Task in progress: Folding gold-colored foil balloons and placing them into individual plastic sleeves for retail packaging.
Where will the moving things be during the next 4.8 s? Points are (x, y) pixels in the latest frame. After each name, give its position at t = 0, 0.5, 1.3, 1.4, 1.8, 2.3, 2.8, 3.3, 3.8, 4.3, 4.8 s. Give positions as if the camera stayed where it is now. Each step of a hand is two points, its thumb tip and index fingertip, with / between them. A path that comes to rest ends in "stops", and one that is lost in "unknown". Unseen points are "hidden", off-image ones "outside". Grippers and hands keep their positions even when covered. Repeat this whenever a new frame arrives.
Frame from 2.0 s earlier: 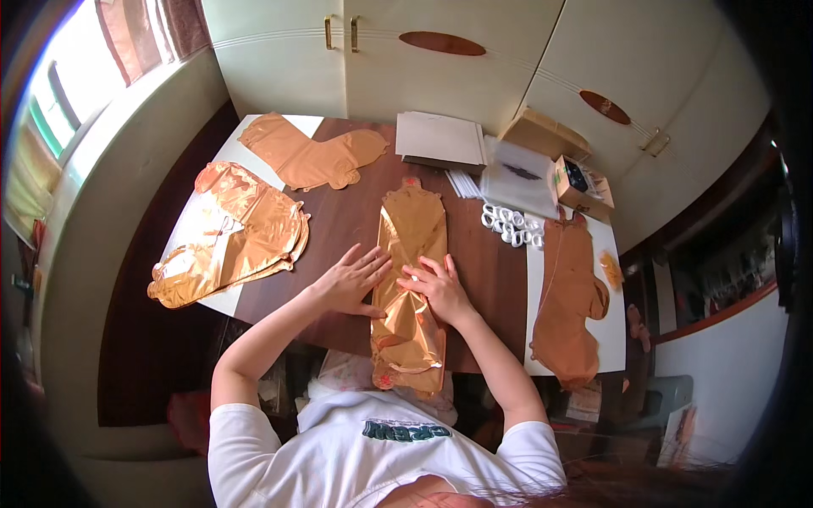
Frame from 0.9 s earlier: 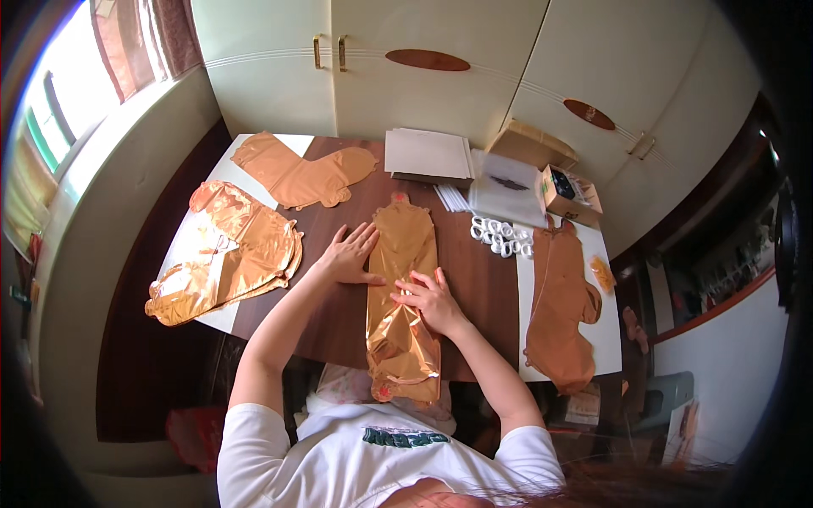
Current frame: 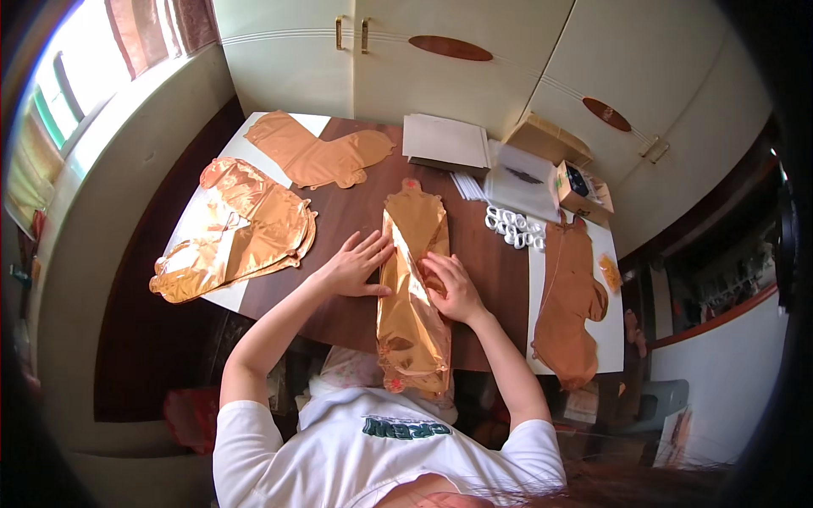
left hand: (389, 293)/(392, 241) (388, 298)/(392, 247) (392, 308)/(398, 252) (392, 294)/(395, 238) (392, 267)/(384, 214) (414, 321)/(413, 266) (418, 323)/(419, 272) (417, 321)/(418, 271) (405, 301)/(404, 254) (404, 294)/(401, 246) (403, 250)/(391, 206)
right hand: (428, 289)/(425, 259) (431, 296)/(426, 268) (426, 306)/(408, 297) (425, 307)/(407, 298) (424, 304)/(405, 296) (429, 293)/(419, 273) (432, 244)/(438, 223) (435, 229)/(442, 207) (428, 299)/(429, 271) (413, 309)/(414, 280) (411, 314)/(409, 287)

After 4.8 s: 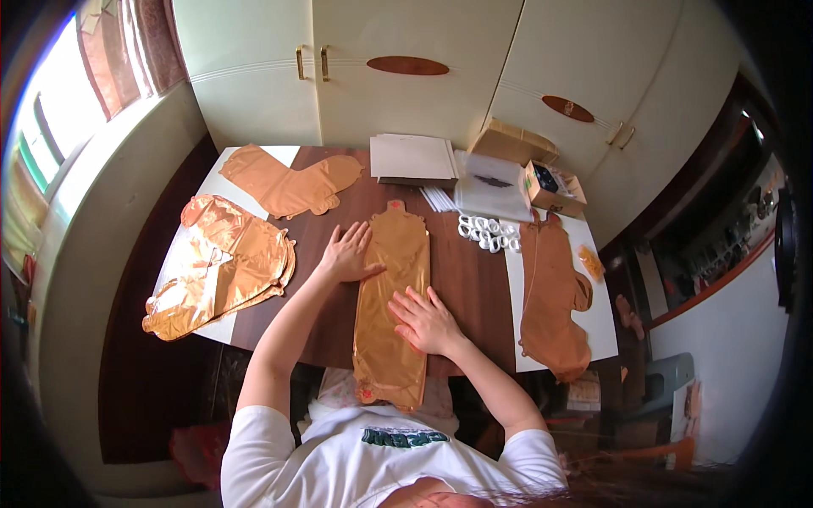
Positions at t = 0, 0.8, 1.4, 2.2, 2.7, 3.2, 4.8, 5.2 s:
grey cardboard backing card: (412, 156) (412, 156) (412, 156) (412, 156) (422, 157) (416, 164) (391, 287) (391, 296)
right hand: (397, 329)/(392, 303) (398, 329)/(392, 303) (434, 322)/(430, 296) (433, 342)/(440, 316) unknown

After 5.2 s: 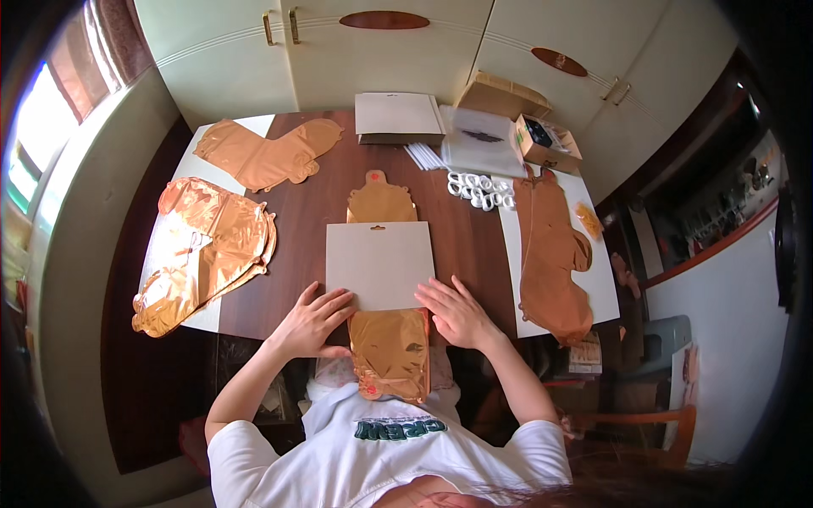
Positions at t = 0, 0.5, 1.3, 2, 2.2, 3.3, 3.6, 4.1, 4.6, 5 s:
long folded gold foil balloon: (387, 323) (387, 323) (390, 326) (389, 335) (386, 270) (383, 263) stops
grey cardboard backing card: (380, 265) (381, 267) (381, 270) (381, 275) (381, 276) (380, 277) (378, 277) stops
left hand: (352, 354)/(351, 305) (348, 355)/(354, 309) (349, 353)/(357, 313) (348, 328)/(349, 321) (354, 317)/(346, 315) (353, 301)/(344, 304) (350, 298)/(342, 303) (364, 326)/(364, 313) (411, 364)/(400, 313) unknown
right hand: (436, 317)/(419, 294) (442, 340)/(419, 300) (438, 351)/(420, 302) (426, 322)/(422, 305) (419, 314)/(427, 302) (421, 300)/(426, 276) (418, 298)/(426, 274) (413, 306)/(424, 286) (416, 307)/(427, 288) (407, 327)/(427, 286)

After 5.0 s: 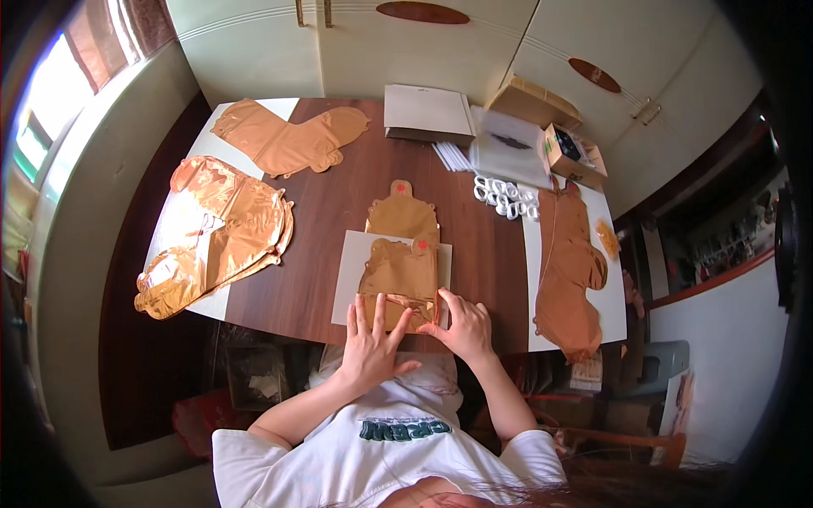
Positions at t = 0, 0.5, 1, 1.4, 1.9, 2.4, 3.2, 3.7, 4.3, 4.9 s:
grey cardboard backing card: (391, 282) (393, 282) (386, 292) (388, 291) (388, 291) (388, 291) (388, 291) (388, 291) (388, 289) (469, 192)
right hand: (419, 330)/(443, 290) (423, 320)/(443, 291) (420, 326)/(436, 297) (428, 290)/(439, 269) (417, 273)/(431, 248) (403, 317)/(407, 280) (402, 316)/(408, 278) (408, 315)/(415, 266) (423, 255)/(437, 241) (532, 193)/(529, 187)

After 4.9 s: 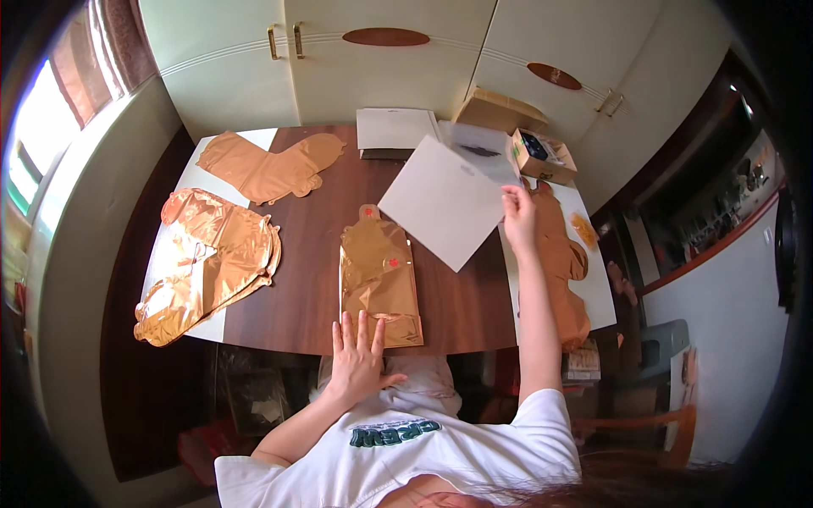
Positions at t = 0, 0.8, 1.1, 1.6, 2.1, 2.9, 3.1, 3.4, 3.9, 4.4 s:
long folded gold foil balloon: (379, 282) (375, 261) (375, 261) (375, 259) (375, 253) (377, 247) (374, 259) (377, 305) (380, 304) (378, 244)
grey cardboard backing card: (445, 202) (386, 337) (383, 339) (383, 334) (384, 328) (385, 320) stops
left hand: (404, 377)/(379, 319) (399, 368)/(389, 326) (412, 366)/(399, 320) (415, 363)/(401, 316) unknown
right hand: (504, 195)/(501, 190) (429, 292)/(426, 286) (417, 290)/(413, 281) (404, 275)/(404, 253) (406, 273)/(403, 252) (395, 255)/(397, 241) (399, 265)/(398, 259) (406, 301)/(397, 292) (405, 296)/(399, 282) (400, 267)/(406, 256)

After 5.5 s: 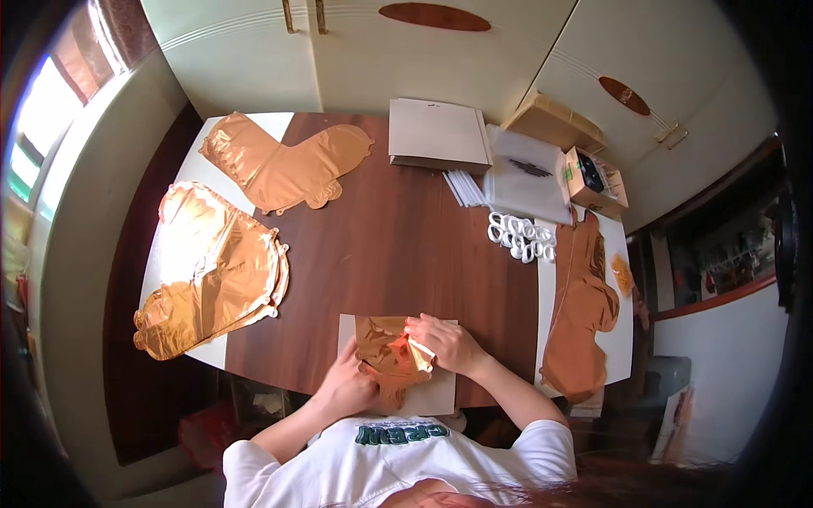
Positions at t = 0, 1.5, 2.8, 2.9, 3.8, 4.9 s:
left hand: (390, 388)/(396, 366) (362, 355)/(380, 336) (397, 367)/(396, 322) (396, 367)/(392, 322) (369, 356)/(353, 314) outside
right hand: (421, 342)/(413, 335) (425, 349)/(425, 345) (418, 346)/(411, 325) (418, 346)/(412, 326) (420, 346)/(429, 324) (420, 340)/(432, 314)

